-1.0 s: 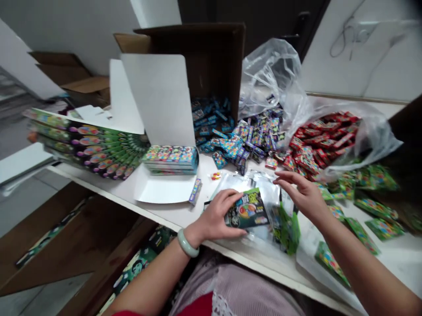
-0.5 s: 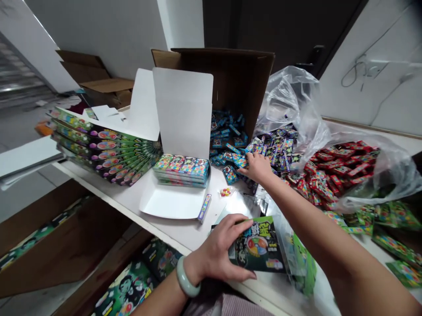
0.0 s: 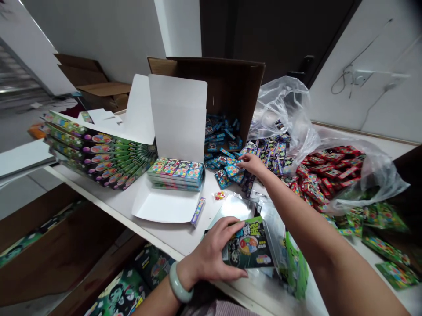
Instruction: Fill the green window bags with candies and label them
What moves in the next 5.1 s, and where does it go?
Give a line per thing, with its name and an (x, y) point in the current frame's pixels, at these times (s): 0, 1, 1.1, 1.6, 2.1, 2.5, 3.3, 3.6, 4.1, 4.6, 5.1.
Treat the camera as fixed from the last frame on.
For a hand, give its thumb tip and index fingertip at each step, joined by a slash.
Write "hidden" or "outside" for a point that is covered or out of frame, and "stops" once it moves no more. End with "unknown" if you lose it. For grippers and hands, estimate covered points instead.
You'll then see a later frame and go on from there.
green and black window bag: (245, 244) (257, 239) (264, 242) (275, 253) (276, 237) (282, 277) (287, 294) (288, 299) (288, 297) (295, 294) (287, 281)
small blue candy box: (234, 168) (313, 230) (320, 252) (316, 263) hidden hidden hidden hidden hidden hidden hidden
left hand: (247, 284)/(246, 225) (255, 262)/(261, 224) (259, 267)/(266, 226) (266, 276)/(274, 233) (278, 257)/(269, 221) (275, 267)/(269, 227) (275, 246)/(277, 240) (283, 255)/(281, 252) (278, 260)/(279, 260) (277, 252)/(279, 249) (276, 240)/(274, 236)
right hand: (237, 163)/(239, 160) (302, 242)/(298, 209) (314, 267)/(303, 226) (299, 286)/(287, 231) (304, 257)/(300, 233) (307, 261)/(312, 241) (308, 257)/(307, 247) (303, 263)/(306, 264) (303, 273)/(301, 267) (312, 267)/(305, 259) (372, 296)/(366, 293)

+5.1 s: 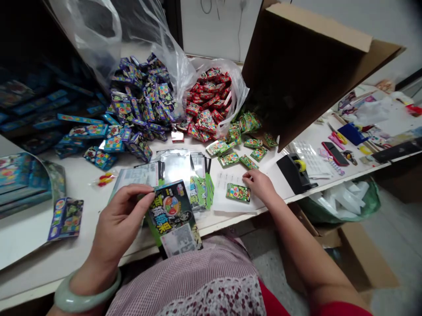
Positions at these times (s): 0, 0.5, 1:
small label sticker: hidden (246, 182) (210, 176)
left hand: (154, 194)/(152, 192) (153, 195)/(153, 192) (161, 195)/(161, 194)
right hand: (245, 179)/(244, 180) (247, 181)/(247, 182) (212, 175)/(215, 178)

